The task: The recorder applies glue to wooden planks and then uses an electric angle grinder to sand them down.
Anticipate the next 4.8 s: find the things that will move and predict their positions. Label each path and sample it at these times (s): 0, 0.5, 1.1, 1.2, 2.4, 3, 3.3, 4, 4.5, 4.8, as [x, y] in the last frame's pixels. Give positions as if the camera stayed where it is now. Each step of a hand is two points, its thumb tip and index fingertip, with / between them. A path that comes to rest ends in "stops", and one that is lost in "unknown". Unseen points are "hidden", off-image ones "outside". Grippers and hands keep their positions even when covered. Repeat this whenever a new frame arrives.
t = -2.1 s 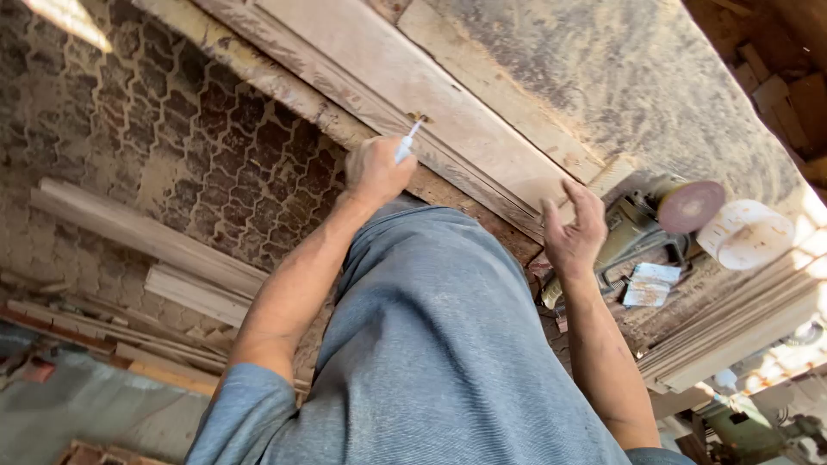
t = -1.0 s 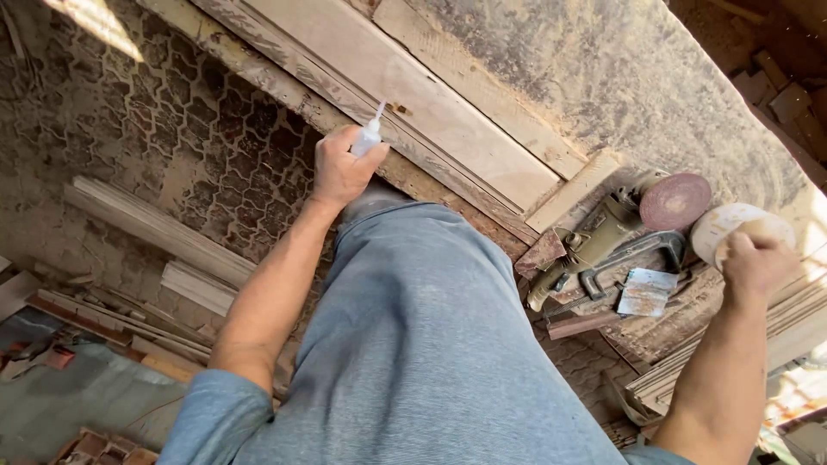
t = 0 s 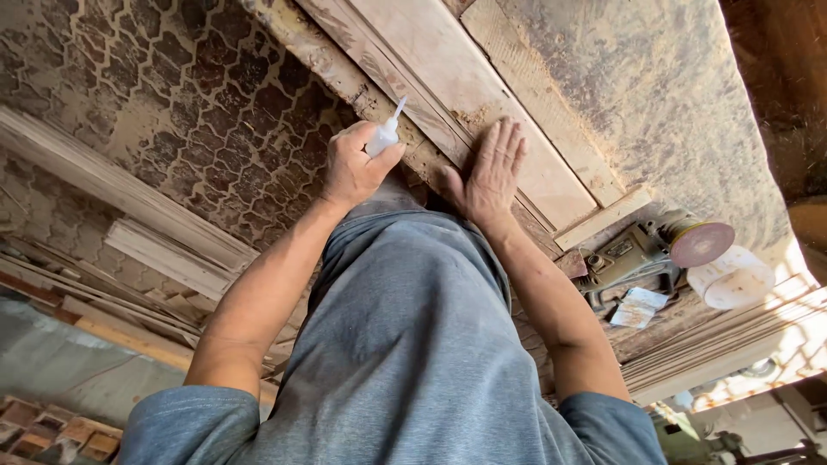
small white glue bottle: [384, 136] [405, 144] [424, 154] [428, 153] [462, 123] [460, 106] [461, 125] [477, 58] [466, 47] [463, 43]
left hand: [402, 146]/[386, 141] [419, 154]/[411, 134] [431, 161]/[420, 154] [431, 162]/[414, 165] [466, 131]/[456, 136] [476, 120]/[458, 118] [479, 135]/[458, 136] [496, 68]/[478, 59] [485, 57]/[464, 41] [482, 50]/[466, 30]
right hand: [445, 166]/[500, 123] [449, 200]/[495, 158] [485, 216]/[549, 190] [486, 215]/[548, 189] [492, 215]/[553, 189] [697, 276]/[700, 269] [693, 277]/[697, 271] [652, 238]/[648, 240] [504, 123]/[509, 115] [498, 124]/[503, 122]

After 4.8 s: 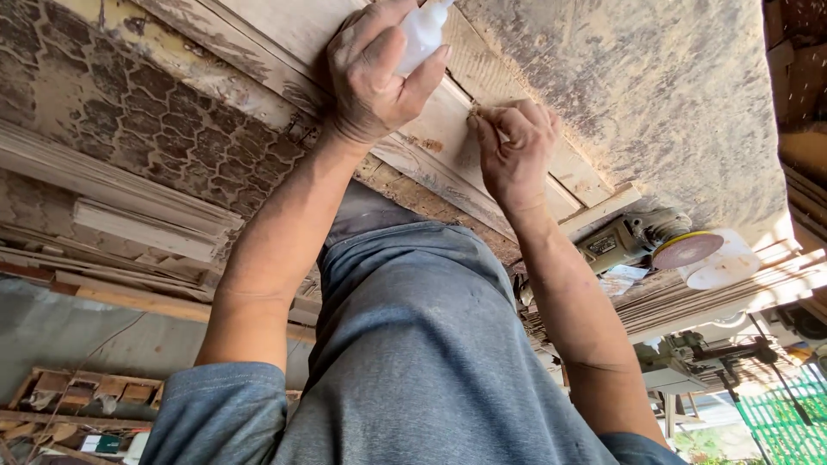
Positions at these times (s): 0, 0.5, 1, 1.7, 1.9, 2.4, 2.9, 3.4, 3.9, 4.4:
small white glue bottle: [419, 37] [414, 34] [417, 83] [427, 116] [425, 128] [444, 142] [440, 136] [436, 143] [388, 178] [388, 180]
left hand: [445, 45]/[420, 18] [443, 42]/[418, 18] [438, 99]/[421, 74] [446, 136]/[433, 106] [439, 149]/[430, 124] [446, 156]/[439, 142] [444, 150]/[432, 140] [440, 156]/[431, 142] [400, 190]/[384, 182] [398, 187]/[384, 183]
right hand: [472, 119]/[479, 116] [438, 147]/[475, 107] [422, 149]/[471, 92] [386, 133]/[440, 74] [393, 155]/[442, 98] [478, 205]/[529, 173] [477, 205]/[528, 173] [479, 204]/[533, 172] [483, 198]/[538, 166] [492, 195]/[552, 166]

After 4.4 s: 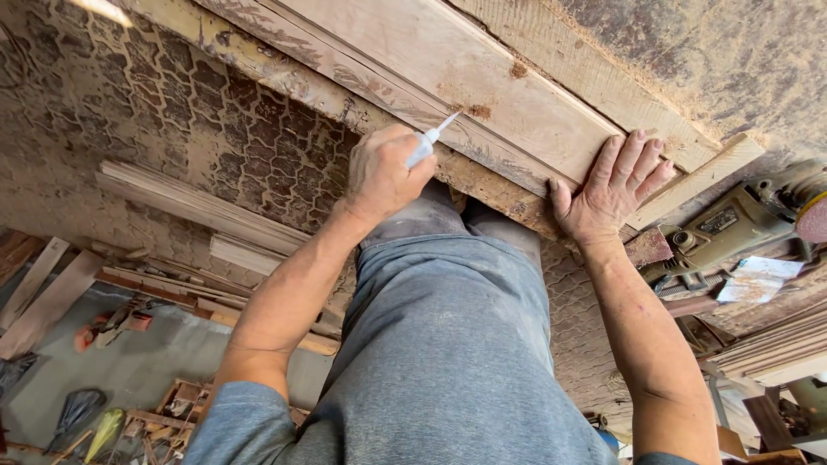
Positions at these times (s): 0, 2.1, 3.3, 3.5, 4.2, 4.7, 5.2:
small white glue bottle: [421, 149] [406, 151] [369, 142] [389, 143] [456, 161] [363, 31] outside
light blue sandpaper sheet: [759, 280] [759, 280] [759, 280] [759, 280] [753, 253] [535, 198] [437, 103]
left hand: [430, 155]/[419, 153] [425, 159]/[410, 146] [387, 153]/[376, 143] [402, 155]/[392, 132] [466, 175]/[459, 151] [384, 34]/[371, 36] outside
right hand: [553, 180]/[619, 136] outside [464, 151]/[512, 108] [443, 160]/[494, 104] [724, 266]/[782, 256] [522, 191]/[557, 181] [420, 130]/[440, 85]

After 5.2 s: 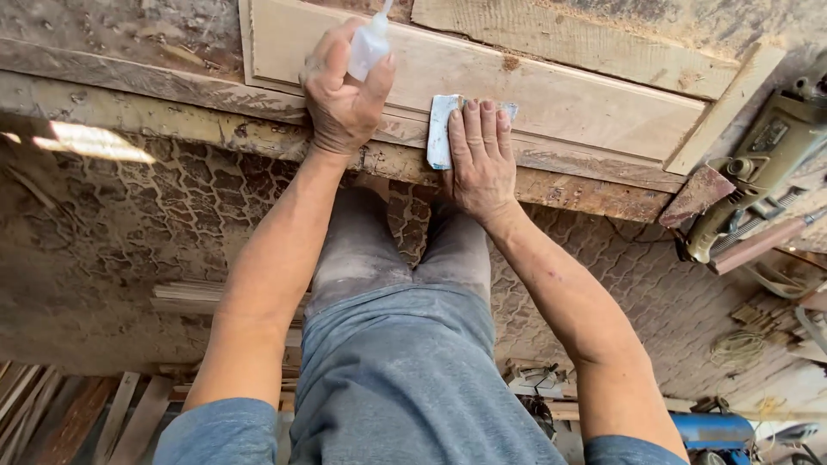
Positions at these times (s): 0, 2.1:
small white glue bottle: [368, 49] [401, 53]
light blue sandpaper sheet: [463, 129] [554, 98]
left hand: [391, 56]/[375, 40] [408, 54]/[401, 65]
right hand: [449, 157]/[458, 111] [560, 120]/[531, 85]

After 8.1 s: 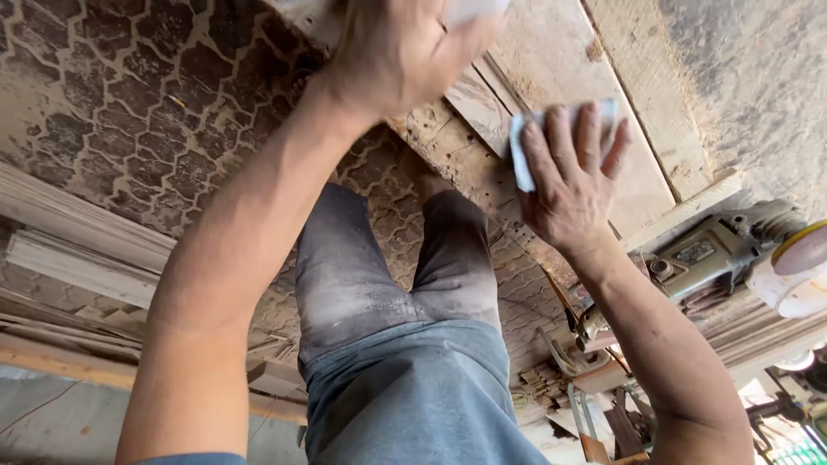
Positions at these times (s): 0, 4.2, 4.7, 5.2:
small white glue bottle: [472, 9] hidden hidden outside
light blue sandpaper sheet: [556, 139] [535, 63] [558, 123] [609, 210]
left hand: [481, 28]/[483, 1] outside unknown
right hand: [521, 172]/[532, 122] [518, 133]/[510, 73] [521, 165]/[516, 108] [562, 218]/[585, 185]

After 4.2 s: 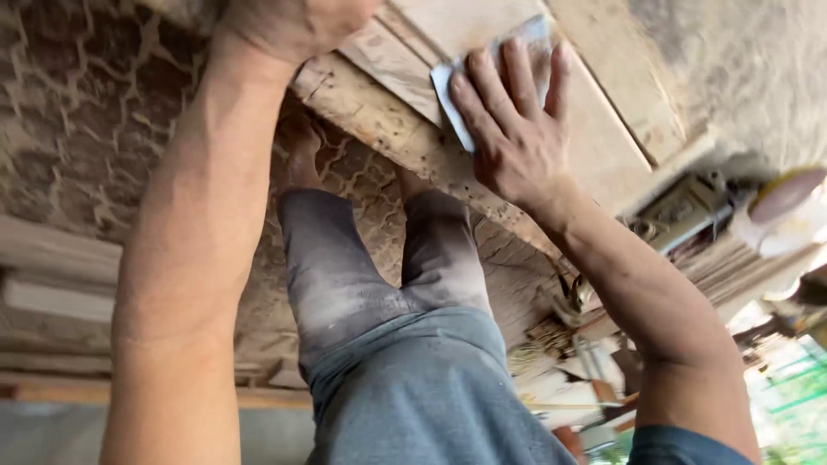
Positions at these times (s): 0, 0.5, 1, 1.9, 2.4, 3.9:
small white glue bottle: hidden hidden [404, 45] [421, 124] [458, 167] [655, 282]
light blue sandpaper sheet: [488, 80] [519, 125] [579, 187] [584, 201] [563, 303] [669, 249]
right hand: [486, 135]/[468, 86] [494, 161]/[480, 113] [540, 199]/[555, 166] [544, 205]/[563, 177] [533, 284]/[541, 273] [592, 283]/[600, 268]

